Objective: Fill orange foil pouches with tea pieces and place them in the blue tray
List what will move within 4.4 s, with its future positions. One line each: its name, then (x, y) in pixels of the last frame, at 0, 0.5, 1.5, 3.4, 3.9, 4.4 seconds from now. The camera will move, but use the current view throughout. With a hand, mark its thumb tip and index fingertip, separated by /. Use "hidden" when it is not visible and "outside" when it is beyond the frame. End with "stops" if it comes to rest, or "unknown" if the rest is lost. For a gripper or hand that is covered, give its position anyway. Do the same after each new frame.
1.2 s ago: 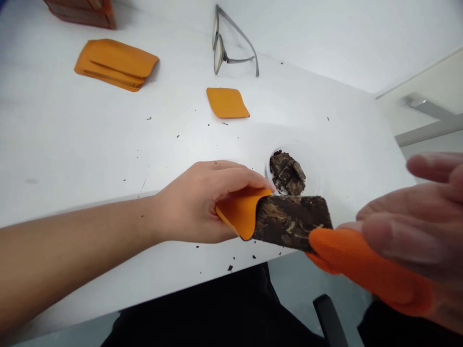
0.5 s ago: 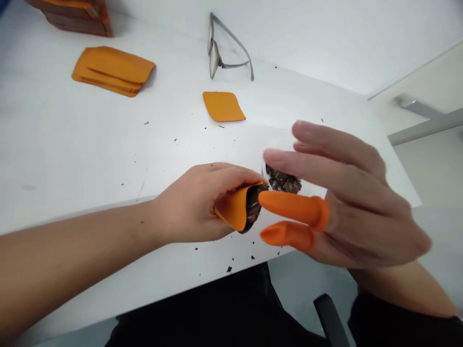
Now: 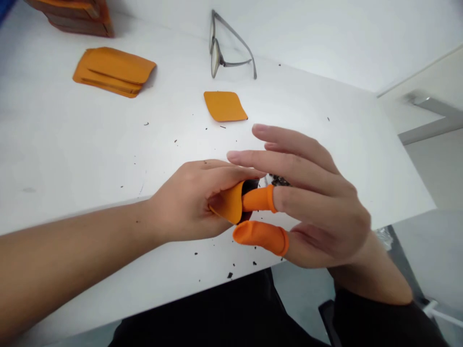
orange foil pouch: (230, 203) (231, 200) (250, 181) outside outside hidden
left hand: (234, 203)/(260, 182) (236, 200)/(260, 184) (264, 192)/(268, 170) unknown
right hand: (239, 229)/(248, 215) (265, 189)/(255, 192) (278, 176)/(264, 165) unknown

